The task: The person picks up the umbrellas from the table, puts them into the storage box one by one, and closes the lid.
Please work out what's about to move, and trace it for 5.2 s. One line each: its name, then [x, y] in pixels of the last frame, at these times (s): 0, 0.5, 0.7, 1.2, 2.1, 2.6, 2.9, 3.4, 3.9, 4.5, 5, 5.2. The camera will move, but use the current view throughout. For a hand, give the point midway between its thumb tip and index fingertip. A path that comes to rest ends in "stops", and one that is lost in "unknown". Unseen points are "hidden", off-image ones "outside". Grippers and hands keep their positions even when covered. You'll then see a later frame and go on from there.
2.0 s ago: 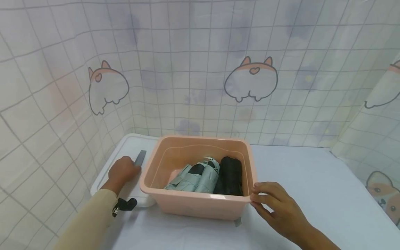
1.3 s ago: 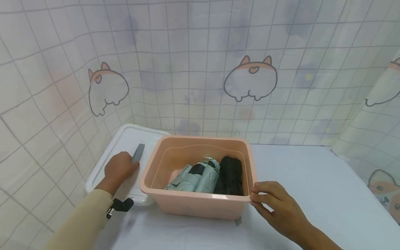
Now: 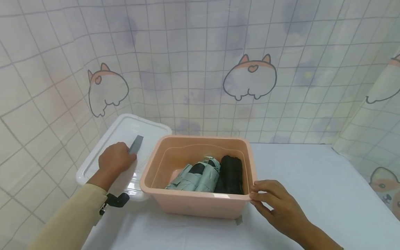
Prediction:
white box lid with gray handle: [126, 155] [124, 151] [123, 149] [121, 145] [114, 139] [113, 137] [119, 139] [125, 142] [131, 144] [138, 146] [141, 147] [142, 147]
left hand: [132, 156] [130, 153] [129, 151] [127, 147] [120, 141] [120, 139] [125, 139] [129, 141] [132, 144] [137, 146] [140, 147] [141, 146]

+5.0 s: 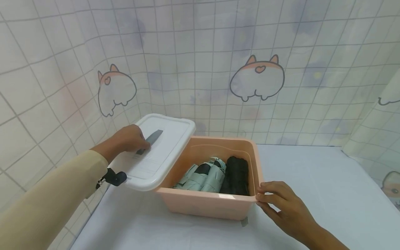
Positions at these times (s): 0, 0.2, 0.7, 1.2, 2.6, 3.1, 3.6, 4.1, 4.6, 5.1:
white box lid with gray handle: [148, 147] [149, 147] [153, 147] [158, 149] [172, 151] [176, 149] [182, 151] [186, 152] [190, 154] [196, 157]
left hand: [147, 146] [148, 146] [152, 146] [156, 146] [169, 147] [172, 146] [177, 148] [180, 148] [184, 150] [187, 153]

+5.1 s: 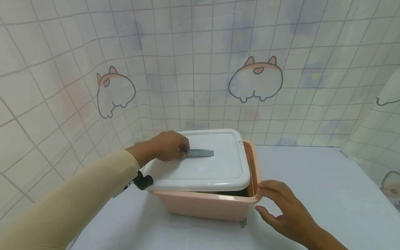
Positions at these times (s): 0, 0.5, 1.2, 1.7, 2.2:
white box lid with gray handle: [194, 158] [197, 160] [202, 162] [208, 165] [208, 166]
left hand: [186, 154] [189, 155] [194, 156] [198, 159] [198, 159]

